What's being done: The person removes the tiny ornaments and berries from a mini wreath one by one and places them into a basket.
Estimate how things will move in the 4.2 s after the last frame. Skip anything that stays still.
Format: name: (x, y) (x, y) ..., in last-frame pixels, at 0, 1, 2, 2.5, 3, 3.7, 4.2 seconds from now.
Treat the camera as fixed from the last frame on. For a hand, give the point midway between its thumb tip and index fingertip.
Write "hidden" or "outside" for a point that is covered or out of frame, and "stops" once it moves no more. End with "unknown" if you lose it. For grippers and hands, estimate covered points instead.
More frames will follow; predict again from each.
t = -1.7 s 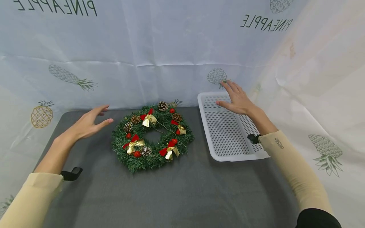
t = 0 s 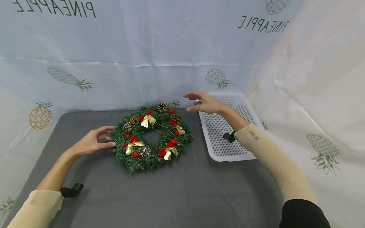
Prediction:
small brown pine cone: (176, 118) (176, 118) (176, 118) (181, 111) (191, 107) (206, 103) (211, 106)
right hand: (185, 102) (174, 114) (175, 116) (181, 111) (192, 107) (208, 103) (213, 105)

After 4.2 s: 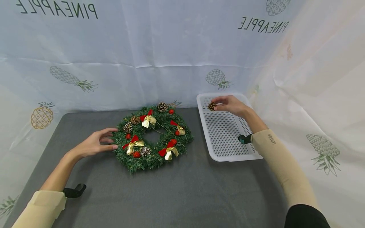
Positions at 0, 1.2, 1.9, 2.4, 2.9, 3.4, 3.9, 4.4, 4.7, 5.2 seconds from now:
small brown pine cone: (212, 106) (210, 117) stops
right hand: (214, 105) (211, 117) (212, 114) (213, 107) (211, 104) (204, 102) (192, 105) (177, 113) (169, 121) (159, 131)

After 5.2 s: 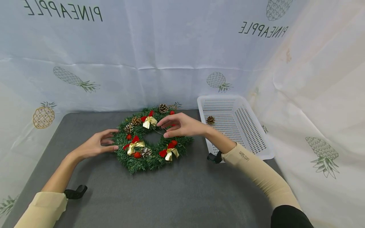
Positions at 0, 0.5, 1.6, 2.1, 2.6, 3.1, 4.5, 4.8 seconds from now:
white-tipped pine cone: (147, 153) (147, 153) (147, 153) (146, 151) (147, 149) (151, 145) (189, 122) (199, 120)
right hand: (161, 131) (152, 143) (143, 153) (142, 154) (143, 152) (148, 146) (188, 124) (199, 121)

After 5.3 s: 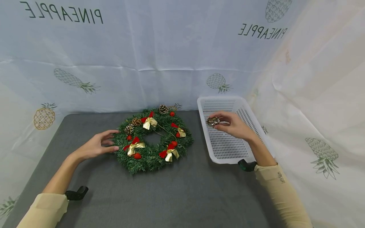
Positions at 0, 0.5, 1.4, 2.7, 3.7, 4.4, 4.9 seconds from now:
white-tipped pine cone: (215, 122) (219, 124) (221, 119) (214, 131) (229, 154) stops
right hand: (212, 123) (219, 125) (219, 120) (215, 132) (213, 128) (207, 121) (195, 118)

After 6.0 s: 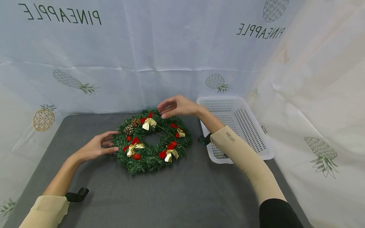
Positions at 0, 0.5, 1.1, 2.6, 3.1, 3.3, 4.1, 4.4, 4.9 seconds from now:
golden pine cone: (136, 122) (136, 122) (136, 122) (136, 122) (137, 119) (137, 117) (143, 110) (147, 108) (159, 103)
right hand: (159, 113) (139, 114) (130, 115) (132, 122) (134, 119) (134, 117) (141, 108) (144, 107) (157, 101)

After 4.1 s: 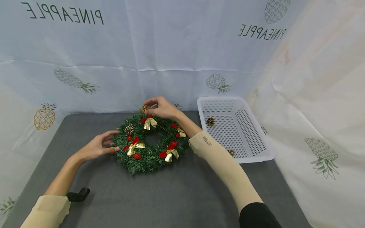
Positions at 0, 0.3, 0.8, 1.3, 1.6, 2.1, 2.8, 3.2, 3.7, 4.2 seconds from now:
golden pine cone: (144, 110) (148, 107) (160, 103) (172, 101) (179, 100) (191, 99) (208, 105) (213, 110) (215, 115) (214, 122)
right hand: (142, 108) (145, 107) (159, 101) (172, 99) (179, 99) (191, 98) (208, 103) (213, 109) (215, 117) (214, 123)

